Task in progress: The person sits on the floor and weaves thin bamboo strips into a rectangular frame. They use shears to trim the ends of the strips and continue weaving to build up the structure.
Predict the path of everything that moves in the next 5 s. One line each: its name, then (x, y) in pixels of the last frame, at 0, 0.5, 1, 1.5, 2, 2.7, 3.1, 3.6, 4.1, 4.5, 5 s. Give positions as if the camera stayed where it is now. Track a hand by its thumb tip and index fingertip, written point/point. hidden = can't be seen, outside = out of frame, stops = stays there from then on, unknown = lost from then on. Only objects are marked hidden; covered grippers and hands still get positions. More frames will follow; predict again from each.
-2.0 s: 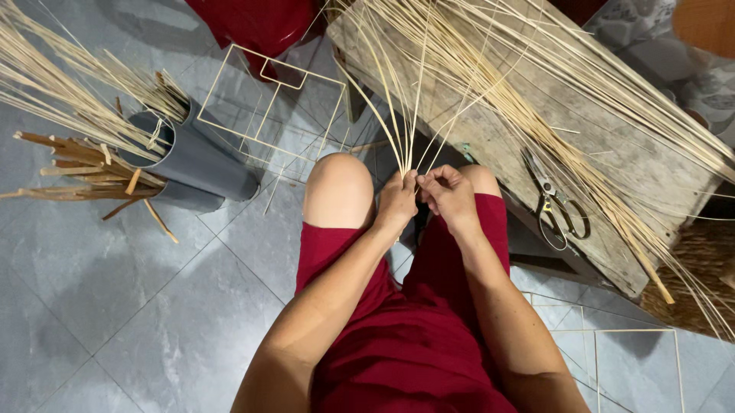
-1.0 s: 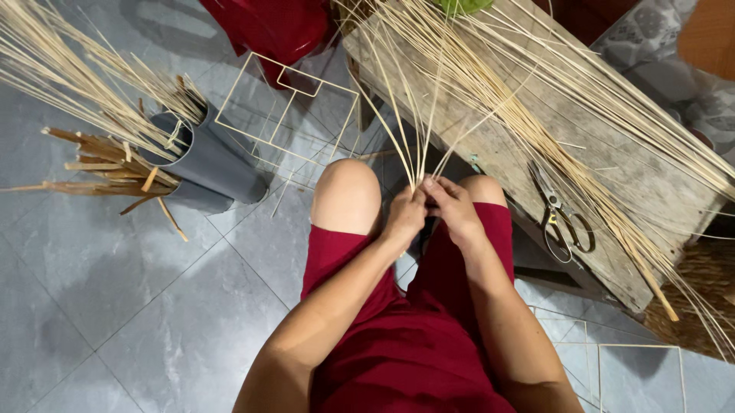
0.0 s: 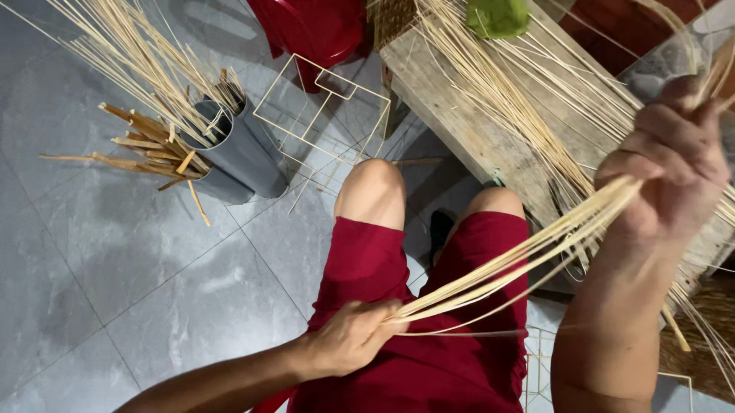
bundle of thin bamboo strips: (563, 233) (545, 218) (549, 226) (523, 175) (542, 249) (562, 277) (515, 284) (505, 287) (508, 284) (497, 242) (534, 273)
left hand: (400, 325)/(401, 317) (350, 319)/(350, 320) (374, 277)/(369, 291) (416, 217)/(410, 224) (439, 232)/(429, 225) (451, 198)/(469, 189) (470, 218)/(487, 220) (482, 229)/(499, 222) (481, 228)/(498, 221) (441, 188)/(455, 187) (395, 182)/(396, 170)
right hand: (697, 114)/(663, 106) (704, 98)/(696, 90) (679, 210)/(661, 206) (510, 240)/(507, 216) (454, 236)/(454, 230) (482, 233)/(468, 238) (516, 193)/(482, 155) (491, 201)/(453, 188) (488, 203)/(451, 185) (475, 194)/(468, 164) (467, 215)/(462, 220)

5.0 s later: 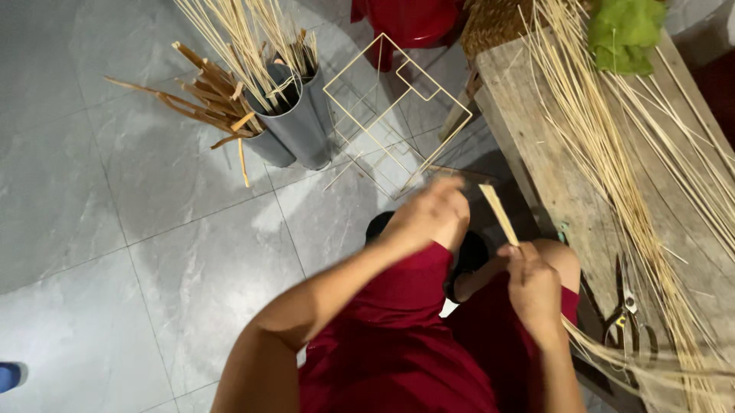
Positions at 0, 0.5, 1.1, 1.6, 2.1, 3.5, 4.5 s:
bundle of thin bamboo strips: (571, 333) (574, 333) (572, 343) (609, 391) outside outside outside
rectangular wire box frame: (393, 117) (393, 117) (416, 143) (459, 139) (490, 241) (682, 375) outside
left hand: (452, 196)/(456, 183) (340, 89)/(328, 76) (359, 110)/(365, 124) (377, 77)/(386, 99) (704, 381)/(697, 365) (493, 336)/(501, 331) (585, 390)/(613, 369)
right hand: (516, 251)/(507, 253) (524, 251)/(515, 254) (519, 249)/(507, 251) (568, 287)/(549, 280) outside/(713, 390) outside (560, 388)/(536, 366)

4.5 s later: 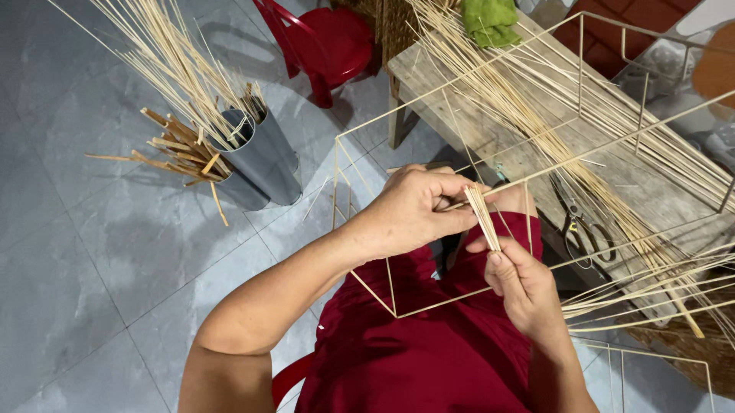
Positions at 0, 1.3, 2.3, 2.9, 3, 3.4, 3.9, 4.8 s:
bundle of thin bamboo strips: (574, 310) (535, 271) (511, 250) (476, 206) (476, 194) (434, 166) (439, 183) (428, 171)
rectangular wire box frame: (534, 166) (514, 168) (506, 161) (505, 154) (504, 150) (496, 130) (480, 124) (442, 150)
left hand: (475, 217)/(490, 198) (449, 125)/(461, 130) (406, 110)/(418, 117) (373, 97)/(392, 85) (384, 130)/(399, 99) (471, 177)/(481, 163) (434, 156)/(453, 166) (351, 105)/(374, 122)
right hand: (493, 255)/(474, 250) (539, 285)/(534, 291) (523, 264)/(513, 254) (505, 226)/(492, 217) (501, 215)/(489, 203) (466, 194)/(457, 192) (462, 203)/(457, 201) (524, 224)/(522, 221)

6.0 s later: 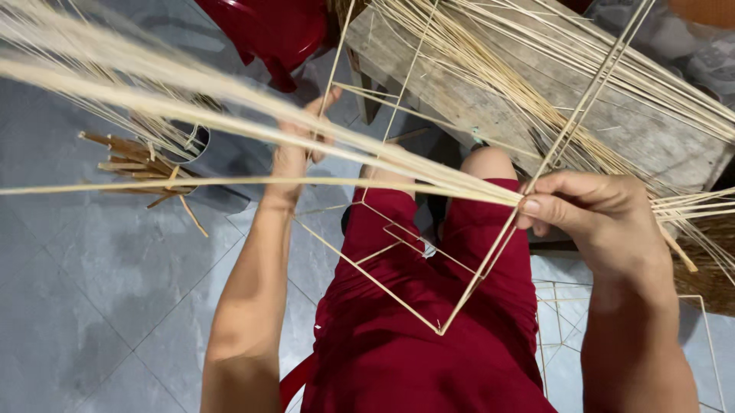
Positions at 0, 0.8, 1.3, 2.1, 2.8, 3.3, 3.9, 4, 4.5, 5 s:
bundle of thin bamboo strips: (448, 180) (415, 160) (400, 162) (484, 112) (396, 140) (390, 144) (409, 179) (405, 181) (372, 181) (481, 206)
rectangular wire box frame: (436, 138) (439, 132) (428, 135) (477, 143) (479, 133) (478, 132) (457, 140) (454, 136) (436, 124) (427, 125)
left hand: (308, 109)/(331, 93) (456, 168)/(460, 176) (428, 163)/(443, 178) (471, 139)/(505, 123) (419, 150)/(450, 142) (408, 148)/(439, 142) (346, 159)/(376, 167) (355, 201)/(347, 193) (509, 222)/(510, 192) (492, 209)/(494, 181)
right hand: (536, 203)/(527, 195) (448, 176)/(440, 177) (453, 193)/(441, 187) (646, 233)/(639, 232) (621, 221)/(619, 224) (608, 213)/(606, 213) (549, 210)/(541, 199) (545, 210)/(536, 199) (517, 210)/(509, 195) (495, 213)/(492, 197)

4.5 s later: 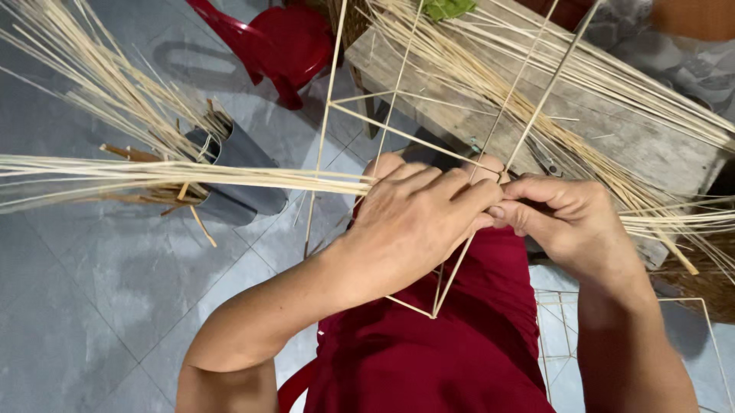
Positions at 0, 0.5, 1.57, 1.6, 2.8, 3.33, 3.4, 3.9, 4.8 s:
bundle of thin bamboo strips: (362, 186) (465, 207) (428, 155) (427, 152) (390, 76) (416, 133) (417, 133) (417, 147) (322, 239)
rectangular wire box frame: (419, 132) (411, 132) (378, 118) (377, 116) (340, 85) (354, 128) (353, 130) (352, 141) (369, 147)
metal shears: (551, 168) (551, 168) (551, 168) (551, 168) (541, 223) (474, 198) (465, 190) (445, 177) (463, 182)
left hand: (489, 218)/(487, 189) (473, 207)/(475, 182) (404, 153)/(396, 145) (402, 150)/(394, 142) (375, 74)/(369, 68) (406, 132)/(400, 130) (405, 133)/(400, 131) (411, 145)/(403, 142) (438, 156)/(428, 153)
right hand: (501, 211)/(493, 198) (479, 214)/(475, 199) (599, 214)/(596, 206) (588, 213)/(587, 202) (539, 236)/(539, 217) (475, 217)/(466, 200) (465, 210)/(455, 192) (444, 192)/(438, 176) (458, 200)/(454, 188)

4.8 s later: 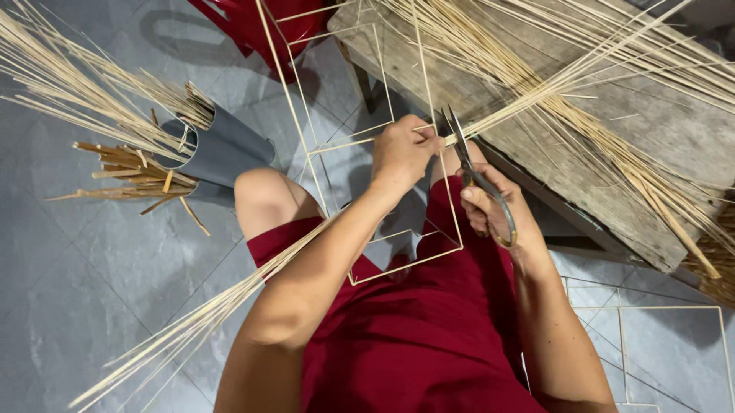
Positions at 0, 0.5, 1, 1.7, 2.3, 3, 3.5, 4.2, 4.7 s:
bundle of thin bamboo strips: (316, 233) (323, 231) (323, 233) (316, 239) (289, 264) (349, 124) (343, 99) (319, 124) (234, 155)
rectangular wire box frame: (365, 132) (373, 130) (374, 129) (372, 128) (367, 133) (290, 133) (294, 123) (302, 133) (304, 98)
metal shears: (469, 172) (474, 166) (476, 169) (474, 167) (479, 173) (595, 216) (592, 195) (579, 190) (571, 180)
left hand: (441, 141)/(431, 137) (446, 140)/(434, 136) (446, 142)/(434, 139) (447, 143)/(434, 139) (444, 144)/(432, 140) (343, 129)/(337, 130) (340, 102)/(338, 107) (324, 119)/(316, 123) (415, 163)/(416, 160)
right hand: (463, 191)/(459, 177) (468, 181)/(466, 172) (465, 185)/(463, 172) (465, 182)/(464, 173) (468, 189)/(467, 178) (587, 232)/(610, 205) (588, 214)/(609, 188) (585, 219)/(598, 185) (541, 168)/(532, 163)

